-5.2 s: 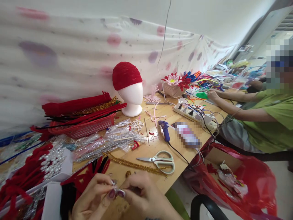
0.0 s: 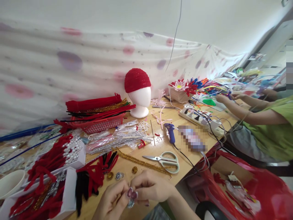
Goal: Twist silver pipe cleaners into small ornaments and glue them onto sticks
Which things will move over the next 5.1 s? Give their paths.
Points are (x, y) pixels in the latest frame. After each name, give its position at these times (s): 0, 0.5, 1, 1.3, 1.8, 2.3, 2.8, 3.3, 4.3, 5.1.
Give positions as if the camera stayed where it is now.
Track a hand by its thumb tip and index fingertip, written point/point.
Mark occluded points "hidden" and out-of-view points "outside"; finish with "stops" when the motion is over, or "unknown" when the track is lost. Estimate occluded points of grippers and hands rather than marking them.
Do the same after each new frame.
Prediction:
silver pipe cleaner ornament: (131, 200) (131, 193) (129, 187) (128, 187) (131, 191) (134, 195) (127, 185) (129, 186) (128, 187) (126, 193)
right hand: (130, 196)/(136, 202) (126, 191)/(135, 198) (126, 182)/(133, 194) (127, 181)/(132, 191) (130, 185)/(135, 195) (132, 188)/(139, 198) (125, 180)/(133, 196) (126, 179)/(134, 194) (125, 181)/(136, 190) (120, 184)/(131, 192)

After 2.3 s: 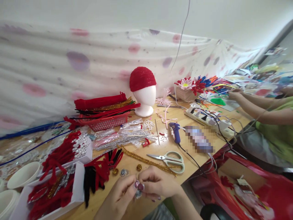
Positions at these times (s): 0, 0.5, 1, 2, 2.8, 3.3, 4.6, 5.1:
silver pipe cleaner ornament: (138, 192) (131, 182) (134, 183) (133, 184) (131, 189) (127, 172) (100, 164) (111, 165)
blue hot glue gun: (175, 130) (175, 130) (175, 130) (175, 130) (175, 130) (175, 130) (174, 127) (174, 142)
left hand: (135, 181)/(135, 192) (128, 178)/(130, 185) (131, 177)/(127, 194) (130, 177)/(130, 185) (131, 181)/(129, 191) (125, 171)/(129, 182) (97, 161)/(101, 170) (106, 162)/(109, 174)
right hand: (137, 185)/(144, 195) (130, 177)/(137, 193) (131, 176)/(138, 191) (130, 178)/(140, 188) (125, 181)/(136, 189) (128, 167)/(129, 182) (170, 128)/(172, 132) (169, 140)/(170, 146)

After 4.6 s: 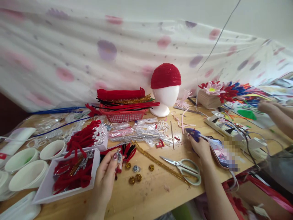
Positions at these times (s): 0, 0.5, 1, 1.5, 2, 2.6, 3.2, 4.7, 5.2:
silver pipe cleaner ornament: (119, 158) (129, 161) (131, 161) (151, 169) (150, 177) (152, 175) (157, 181) (149, 175) (151, 170)
blue hot glue gun: (194, 134) (197, 151) (197, 143) (198, 147) stops
left hand: (118, 155)/(120, 164) (126, 157)/(127, 169) (127, 158)/(128, 170) (151, 167)/(149, 181) (148, 165)/(144, 183) (148, 174)/(149, 196) (150, 180)/(152, 201) (148, 160)/(147, 173) (148, 170)/(151, 174)
right hand: (189, 135)/(190, 138) (191, 148)/(189, 155) (192, 141)/(194, 148) (152, 170)/(150, 181) (152, 170)/(155, 185) (157, 165)/(155, 182) (162, 163)/(158, 178) (152, 177)/(155, 190) (155, 166)/(153, 184)

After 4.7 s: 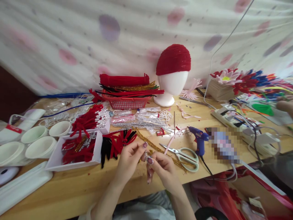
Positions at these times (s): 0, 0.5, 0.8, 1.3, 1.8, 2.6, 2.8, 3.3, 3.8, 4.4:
silver pipe cleaner ornament: (146, 157) (148, 153) (152, 158) (148, 153) (142, 151) (143, 160) (145, 161) (143, 161) (143, 156) (147, 159)
left hand: (146, 144)/(145, 155) (145, 152)/(148, 156) (150, 155)/(152, 164) (145, 151)/(147, 157) (139, 149)/(142, 154) (140, 159)/(144, 162) (140, 159)/(143, 162) (140, 159)/(140, 159) (141, 153)/(140, 158) (144, 154)/(142, 162)
right hand: (148, 158)/(151, 170) (153, 149)/(149, 165) (149, 145)/(152, 152) (153, 147)/(152, 154) (144, 153)/(141, 154) (146, 157)/(146, 166) (146, 158)/(146, 165) (141, 166)/(144, 164) (144, 158)/(143, 159) (145, 161)/(146, 161)

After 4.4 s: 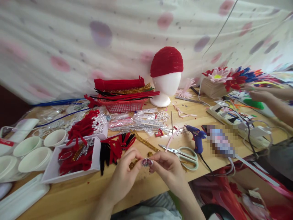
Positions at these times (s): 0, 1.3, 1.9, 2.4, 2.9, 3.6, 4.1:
silver pipe cleaner ornament: (147, 163) (141, 152) (139, 155) (143, 160) (144, 162) (141, 160) (133, 155)
blue hot glue gun: (197, 135) (212, 134) (199, 149) (180, 169) (179, 169) (179, 171) (194, 155)
left hand: (144, 158)/(143, 166) (139, 150)/(139, 154) (139, 152)/(139, 158) (138, 156)/(139, 161) (139, 159)/(140, 165) (137, 157)/(139, 163) (131, 151)/(132, 158)
right hand: (146, 164)/(146, 164) (202, 129)/(200, 138) unknown

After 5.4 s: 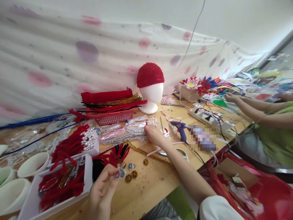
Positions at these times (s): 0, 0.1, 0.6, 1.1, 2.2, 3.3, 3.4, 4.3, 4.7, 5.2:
silver pipe cleaner ornament: (124, 172) (124, 173) (132, 172) (136, 173) (142, 174) (142, 172) (142, 172) (141, 171) (142, 169) (143, 167)
short cream stick: hidden hidden (132, 143) (134, 167) (140, 169) (141, 169) (141, 169) (140, 167) (143, 172) (143, 173)
right hand: (143, 136)/(143, 130) (143, 134)/(143, 130) (144, 139)/(141, 142) (145, 161)/(141, 168) (152, 167)/(149, 169) (153, 166)/(149, 168) (153, 165)/(150, 168) (152, 168)/(151, 171) (150, 167)/(152, 172) (153, 162)/(154, 172)

